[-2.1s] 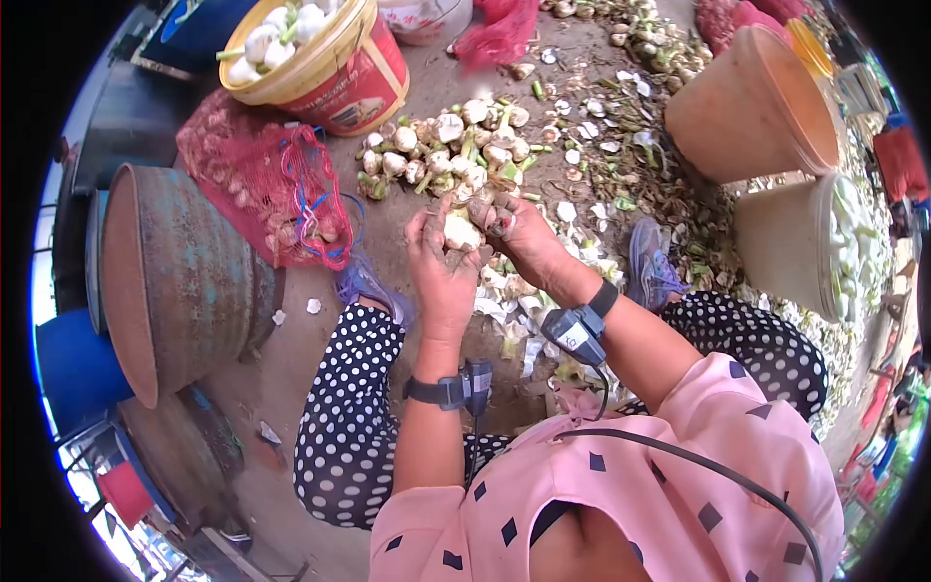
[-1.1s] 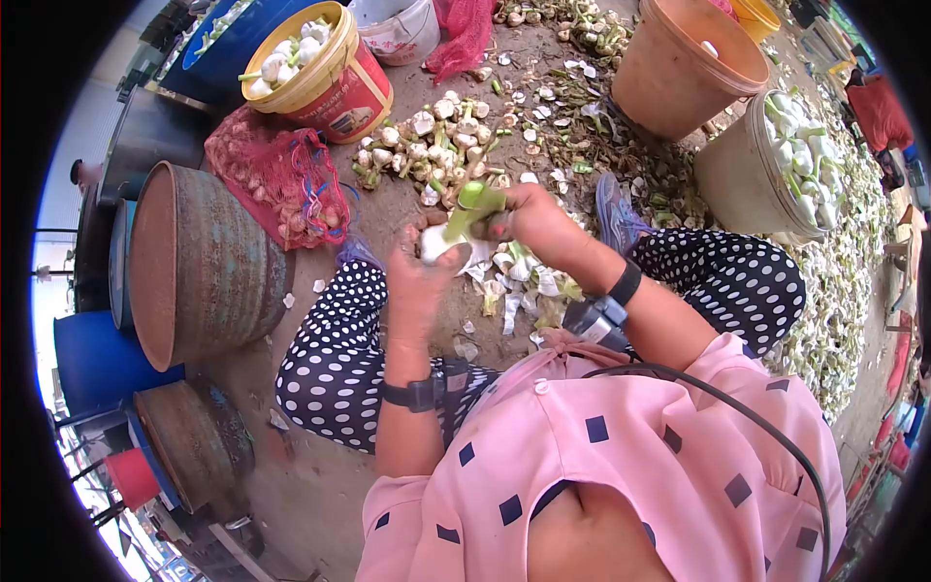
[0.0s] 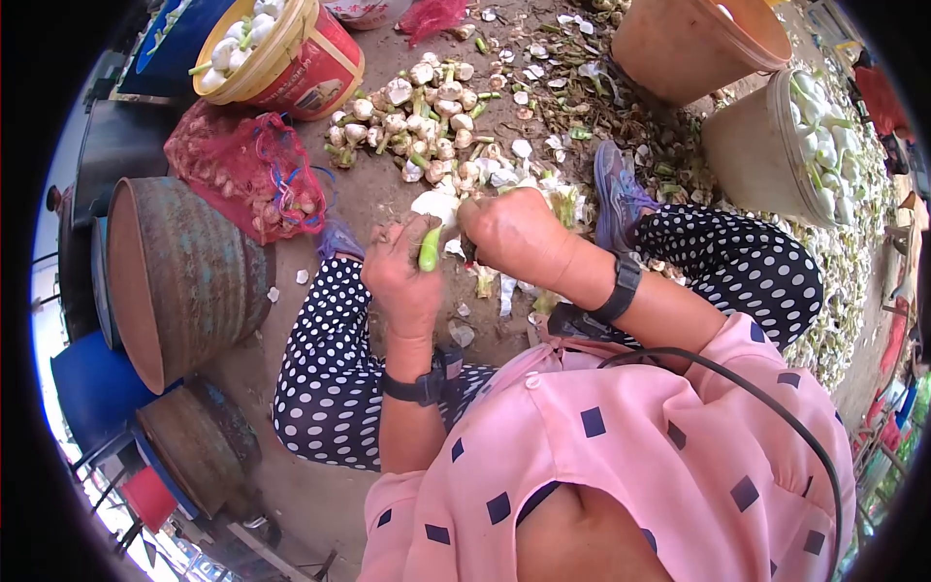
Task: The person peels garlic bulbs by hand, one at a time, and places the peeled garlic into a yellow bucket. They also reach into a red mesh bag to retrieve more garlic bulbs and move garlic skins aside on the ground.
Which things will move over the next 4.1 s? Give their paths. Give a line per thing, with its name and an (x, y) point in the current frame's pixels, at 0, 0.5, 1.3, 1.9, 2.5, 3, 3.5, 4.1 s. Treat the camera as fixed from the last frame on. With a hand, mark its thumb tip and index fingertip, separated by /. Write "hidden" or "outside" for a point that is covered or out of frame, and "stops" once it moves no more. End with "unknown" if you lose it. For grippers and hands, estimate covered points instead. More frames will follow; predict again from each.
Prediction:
garlic bulb with green stalk: (433, 211) (430, 198) (200, 32) hidden hidden hidden hidden hidden
garlic bulb with green stalk: hidden hidden (441, 178) (418, 173) (454, 179) (482, 197) (439, 229) hidden
left hand: (426, 239)/(428, 220) (426, 223)/(421, 205) (227, 130)/(238, 112) (424, 184)/(409, 154) (419, 174)/(434, 145) (480, 203)/(496, 191) (392, 199)/(432, 165) (378, 219)/(373, 209)
right hand: (479, 234)/(484, 226) (468, 210)/(469, 198) (471, 208)/(474, 206) (426, 146)/(423, 156) (490, 167)/(487, 155) (512, 209)/(505, 187) (571, 230)/(561, 185) (497, 145)/(484, 137)

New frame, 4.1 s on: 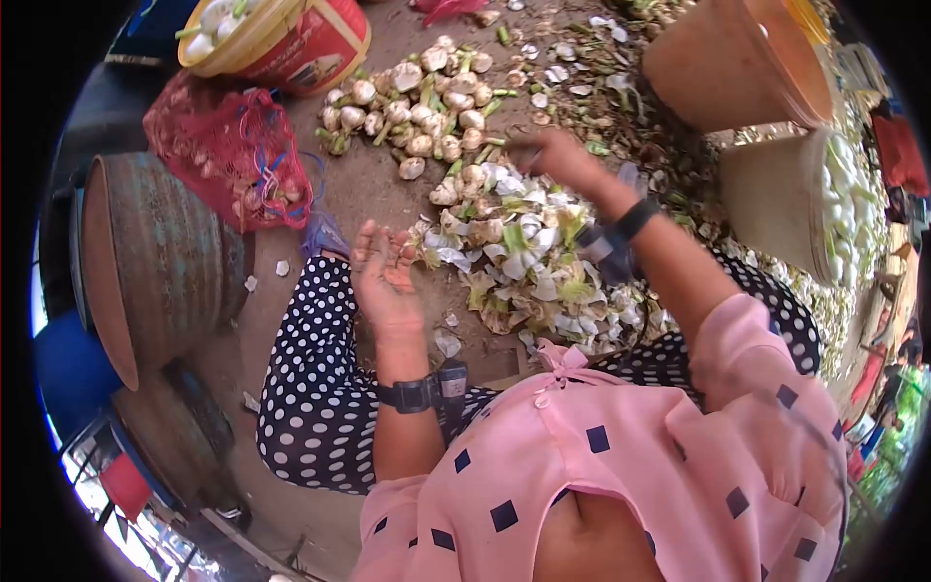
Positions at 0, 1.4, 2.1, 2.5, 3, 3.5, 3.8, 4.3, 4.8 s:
garlic bulb with green stalk: (447, 192) (495, 263) (490, 288) (480, 290) (456, 237) (839, 77) hidden hidden hidden
garlic bulb with green stalk: hidden hidden hidden hidden hidden hidden hidden (480, 211) (511, 257)
small red-handled knife: hidden (567, 278) hidden hidden hidden hidden hidden (522, 203) (563, 261)
pile of garlic skins: (524, 262) (524, 262) (524, 262) (524, 262) (524, 262) (524, 262) (522, 286) stops
left hand: (375, 240)/(369, 225) (501, 287)/(465, 219) (515, 328)/(494, 278) (458, 291)/(455, 272) (423, 246)/(430, 228) (465, 214)/(437, 186) (512, 334)/(511, 324) (485, 228)/(471, 184) (505, 260)/(503, 222)
right hand: (517, 163)/(504, 150) (547, 270)/(535, 266) (546, 258)/(526, 236) (542, 267)/(525, 251) (602, 319)/(589, 254) (731, 67)/(716, 60) (487, 223)/(480, 206) (502, 182)/(492, 187) (545, 264)/(529, 254)

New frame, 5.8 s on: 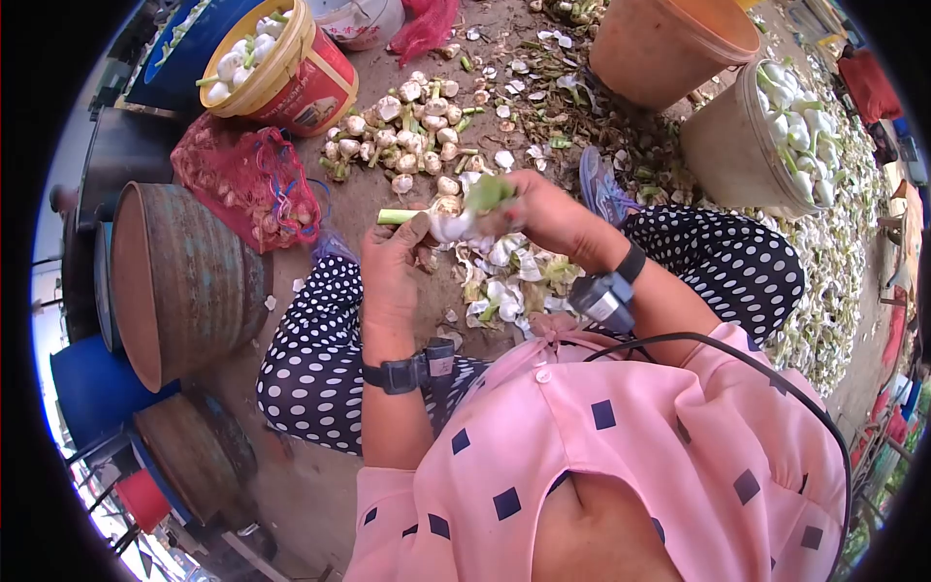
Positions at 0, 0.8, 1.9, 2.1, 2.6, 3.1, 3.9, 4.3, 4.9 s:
garlic bulb with green stalk: (445, 218) (480, 199) outside hidden hidden hidden hidden hidden hidden
garlic bulb with green stalk: hidden hidden (443, 211) (439, 208) (426, 186) (458, 182) (454, 208) (412, 226) (466, 212)
small red-handled knife: hidden (505, 219) hidden hidden (455, 188) (500, 176) (500, 221) (500, 231) (500, 246)
left hand: (424, 219)/(425, 212) (464, 218)/(466, 201) (465, 246)/(457, 236) (488, 285)/(492, 287) (426, 189)/(424, 178) (463, 196)/(446, 167) (422, 215)/(420, 200) (388, 216)/(403, 218) (465, 235)/(461, 222)
right hand: (486, 227)/(472, 221) (519, 219)/(513, 204) (493, 107)/(487, 115) (444, 209)/(450, 198) (437, 187)/(437, 171) (474, 168)/(465, 167) (479, 224)/(465, 216) (554, 236)/(522, 227) (517, 234)/(500, 219)

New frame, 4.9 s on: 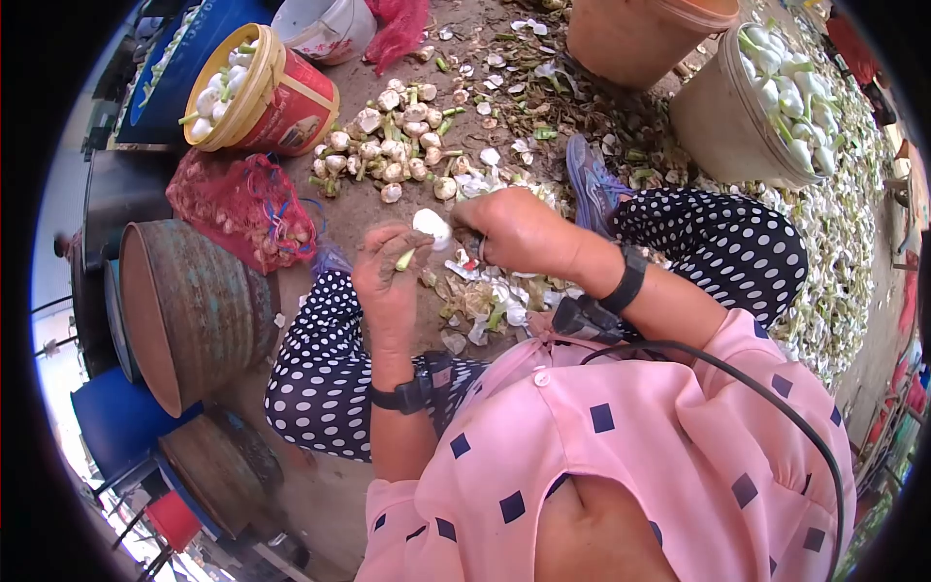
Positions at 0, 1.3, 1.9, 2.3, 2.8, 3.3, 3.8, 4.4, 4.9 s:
garlic bulb with green stalk: (445, 188) (425, 211) (409, 218) (411, 235) (432, 250) (427, 246) (443, 235) (416, 223) outside
small red-handled knife: (471, 256) hidden (447, 200) (468, 223) hidden hidden hidden (500, 250) (484, 231)
left hand: (433, 251)/(427, 239) (397, 226)/(380, 217) (403, 222)/(382, 195) (373, 227)/(413, 209) (427, 262)/(408, 237) (395, 244)/(399, 250) (442, 255)/(427, 248) (391, 243)/(378, 221) (403, 216)/(396, 206)
right hand: (487, 243)/(469, 229) (418, 185)/(416, 188) (420, 200)/(419, 203) (440, 226)/(429, 224) (450, 221)/(434, 210) (465, 217)/(447, 206) (481, 256)/(479, 242) (498, 251)/(473, 208) (476, 45)/(467, 50)

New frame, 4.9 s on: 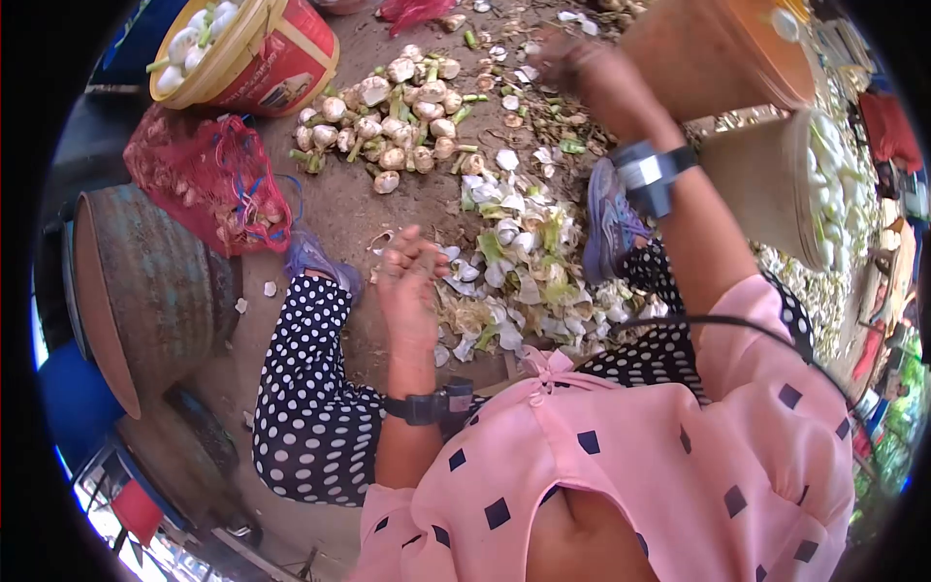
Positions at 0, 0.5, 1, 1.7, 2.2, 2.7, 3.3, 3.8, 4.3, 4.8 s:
garlic bulb with green stalk: (471, 164) (439, 157) (458, 250) (466, 297) (464, 302) (403, 298) (456, 267) (757, 9) hidden hidden
garlic bulb with green stalk: hidden hidden hidden hidden (472, 166) (472, 166) (472, 166) (472, 166) (430, 217) (472, 287)
small red-handled knife: (530, 295) (519, 274) (507, 249) (524, 282) hidden hidden hidden hidden hidden (509, 268)
left hand: (426, 251)/(414, 232) (401, 236)/(401, 225) (487, 277)/(452, 230) (440, 302)/(467, 273) (457, 309)/(447, 291) (376, 308)/(397, 283) (417, 278)/(415, 261) (425, 255)/(410, 233) (409, 247)/(414, 237) (488, 298)/(457, 261)
right hand: (567, 51)/(549, 51) (442, 154)/(441, 153) (476, 230)/(461, 221) (500, 284)/(491, 275) (492, 297)/(477, 281) (653, 358)/(643, 344) (520, 302)/(501, 250) (529, 89)/(530, 97) (444, 219)/(438, 204) (473, 258)/(478, 253)

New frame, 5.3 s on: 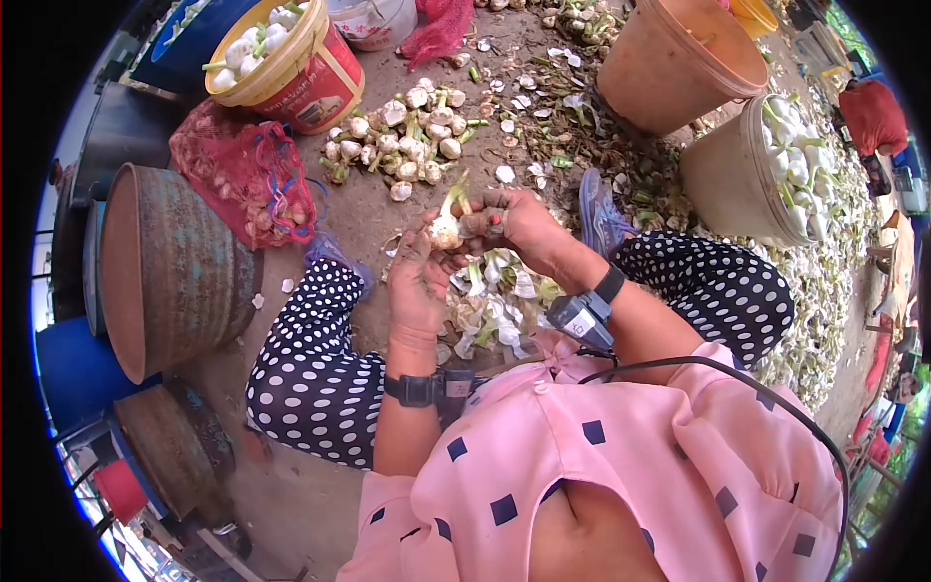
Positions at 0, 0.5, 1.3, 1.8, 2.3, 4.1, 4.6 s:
garlic bulb with green stalk: (445, 231) (434, 235) (448, 250) (466, 268) (457, 253) hidden hidden
small red-handled knife: (493, 220) (468, 236) (510, 237) (490, 257) (509, 251) hidden hidden
pile of garlic skins: (498, 301) (498, 301) (498, 301) (498, 301) (498, 301) (498, 301) (518, 288)
left hand: (430, 233)/(439, 213) (416, 233)/(428, 212) (438, 265)/(428, 234) (451, 272)/(445, 234) (453, 261)/(442, 231) (427, 235)/(410, 238) (448, 181)/(440, 186)
right hand: (464, 218)/(465, 217) (461, 226)/(456, 216) (503, 222)/(493, 203) (508, 237)/(502, 225) (505, 234)/(500, 216) (579, 57)/(569, 53) (440, 155)/(442, 141)

